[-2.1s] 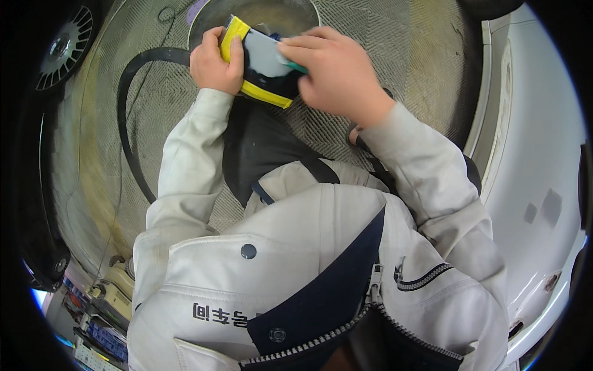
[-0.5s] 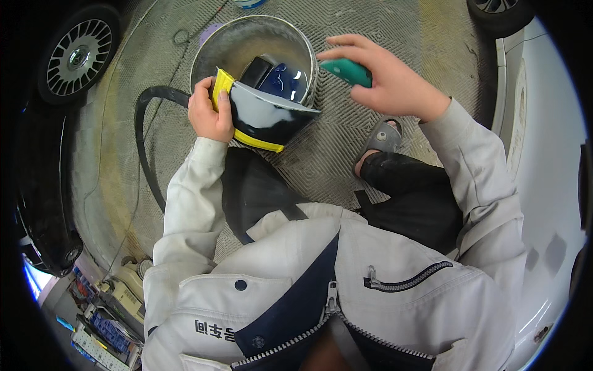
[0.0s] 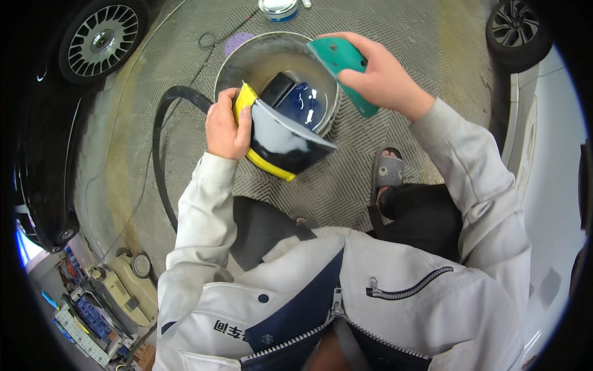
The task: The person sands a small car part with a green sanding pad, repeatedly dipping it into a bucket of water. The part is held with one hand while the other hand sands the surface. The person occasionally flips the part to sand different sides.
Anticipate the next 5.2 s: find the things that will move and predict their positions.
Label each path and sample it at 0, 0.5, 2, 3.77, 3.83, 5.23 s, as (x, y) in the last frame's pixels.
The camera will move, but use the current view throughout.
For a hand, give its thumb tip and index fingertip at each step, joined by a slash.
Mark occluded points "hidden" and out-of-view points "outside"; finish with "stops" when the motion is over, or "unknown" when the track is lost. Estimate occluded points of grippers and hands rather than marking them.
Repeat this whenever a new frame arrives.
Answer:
black car part with grey primer patch and yellow tape: (279, 137) (276, 106) (257, 115) (252, 114) (253, 114) (258, 119)
green sanding pad: (341, 67) (307, 53) hidden hidden hidden (290, 59)
left hand: (248, 108)/(238, 91) (250, 79)/(234, 69) (244, 95)/(227, 84) (299, 134)/(292, 109) (299, 135)/(292, 109) (292, 117)/(282, 102)
right hand: (339, 76)/(318, 44) (300, 59)/(283, 41) (303, 131)/(299, 131) (296, 98)/(295, 92) (293, 102)/(293, 97) (271, 41)/(253, 44)

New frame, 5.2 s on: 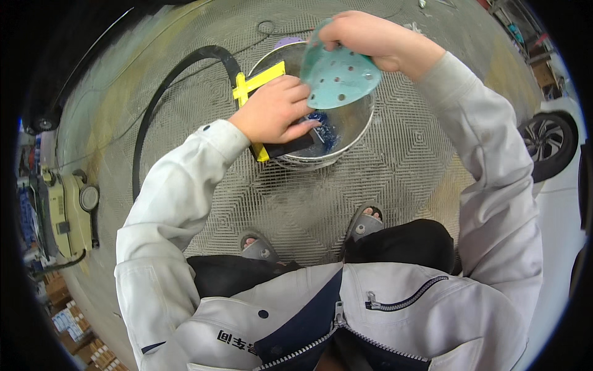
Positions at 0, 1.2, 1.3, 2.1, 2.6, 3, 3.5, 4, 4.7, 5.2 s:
black car part with grey primer patch and yellow tape: (276, 113) (279, 105) (279, 105) (284, 110) (284, 113) (286, 115) (281, 118) (282, 123) (284, 126) (285, 128)
green sanding pad: (337, 74) (318, 87) (317, 89) (312, 88) (308, 86) (320, 86) (344, 111) (323, 120) (353, 153) (340, 141)
left hand: (307, 130)/(306, 111) (294, 167)/(312, 148) (297, 183)/(320, 164) (286, 146)/(302, 126) (293, 151)/(305, 137) (291, 154)/(316, 121) (294, 154)/(276, 82) (299, 156)/(272, 83) (306, 153)/(273, 81) (306, 154)/(271, 81)
right hand: (332, 48)/(313, 43) (326, 102)/(318, 66) (325, 101)/(314, 67) (313, 99)/(300, 70) (311, 102)/(296, 81) (319, 96)/(308, 69) (347, 125)/(334, 97) (324, 137)/(321, 111) (363, 158)/(319, 149) (341, 156)/(324, 125)

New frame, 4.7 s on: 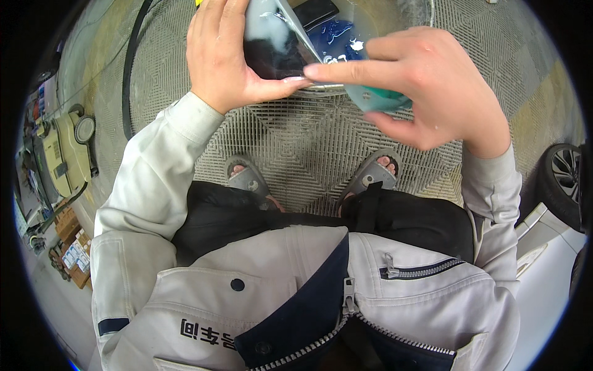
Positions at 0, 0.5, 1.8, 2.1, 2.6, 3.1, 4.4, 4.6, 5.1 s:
black car part with grey primer patch and yellow tape: (262, 33) (264, 37) (259, 25) (258, 27) (259, 25) (253, 24) (247, 17) (246, 16) (253, 18)
green sanding pad: (378, 93) (359, 68) (348, 50) (322, 65) (323, 67) (312, 78) (286, 33) (267, 11) outside
left hand: (303, 76)/outside (302, 78)/outside (300, 79)/outside (299, 69)/outside (297, 74)/outside (296, 61)/outside (298, 68)/outside stops
right hand: (393, 105)/(317, 75) (357, 92)/(333, 37) (351, 87)/(319, 29) (343, 104)/(301, 48) (344, 111)/(296, 53) (329, 112)/(291, 52) (300, 78)/(275, 8) (278, 38)/outside (278, 22)/outside

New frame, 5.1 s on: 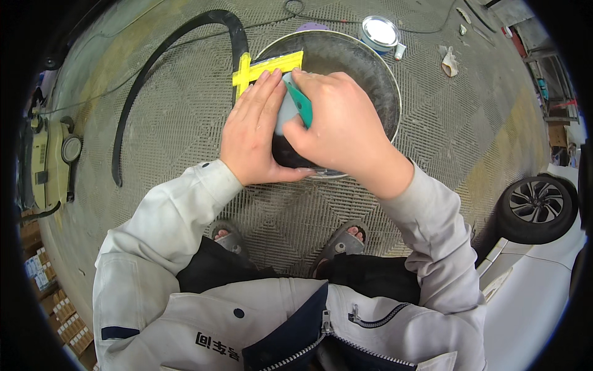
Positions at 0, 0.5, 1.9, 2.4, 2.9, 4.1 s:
green sanding pad: (297, 100) (305, 118) (296, 114) (316, 158) (354, 183) (330, 168)
left hand: (303, 159)/(284, 79) (302, 161)/(285, 80) (297, 151)/(282, 77) (298, 157)/(285, 79) (305, 163)/(302, 84) (299, 157)/(292, 78)
right hand: (300, 125)/(301, 90) (304, 143)/(303, 95) (301, 144)/(299, 95) (323, 193)/(316, 144) (368, 209)/(348, 166) (330, 197)/(318, 149)

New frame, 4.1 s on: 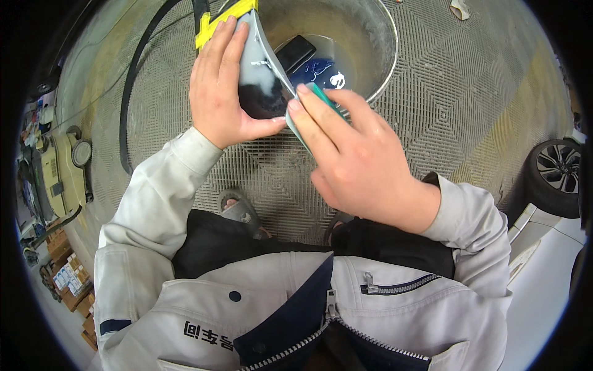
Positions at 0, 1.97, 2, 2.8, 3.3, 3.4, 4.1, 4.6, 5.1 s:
green sanding pad: (310, 113) (271, 62) (268, 59) (291, 83) (267, 50) (279, 70) (307, 121) (397, 49) (335, 69)
left hand: (283, 109)/(248, 24) (287, 107)/(243, 28) (287, 107)/(242, 28) (287, 110)/(246, 27) (288, 110)/(243, 27) (287, 110)/(245, 26) (286, 116)/(255, 31) (280, 122)/(285, 91) (294, 124)/(313, 126)
right hand: (318, 148)/(290, 93) (278, 93)/(268, 50) (271, 87)/(269, 52) (288, 116)/(278, 67) (269, 81)/(272, 58) (289, 110)/(273, 61) (327, 167)/(311, 116) (399, 69)/(382, 18) (290, 64)/(292, 59)

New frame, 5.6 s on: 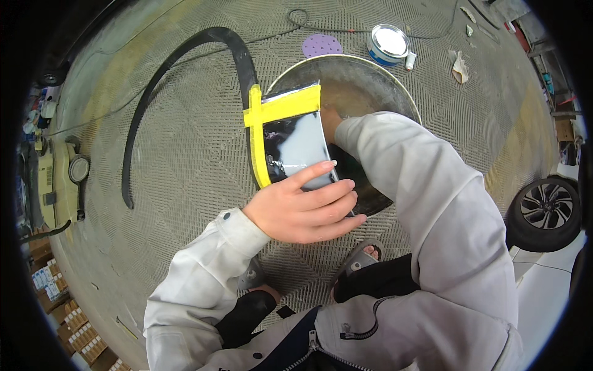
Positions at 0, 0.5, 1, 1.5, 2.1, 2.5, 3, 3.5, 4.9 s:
black car part with grey primer patch and yellow tape: (295, 147) (315, 138) (325, 129) (305, 130) (289, 146) (295, 146) (304, 161) (277, 156) (277, 156)
left hand: (337, 214)/(357, 214) (355, 208)/(372, 209) (357, 199)/(367, 190) (331, 205)/(361, 194) (294, 205)/(308, 159) (294, 201)/(291, 147) (297, 212)/(283, 191) (268, 232)/(263, 197) (184, 295)/(180, 268)
right hand: (308, 146)/(307, 129) (327, 142)/(323, 127) (351, 121)/(349, 111) (357, 143)/(354, 135) (341, 153)/(349, 153) (348, 153)/(359, 161) (372, 156)/(376, 148) (347, 172)/(354, 165) (348, 190)/(353, 185)

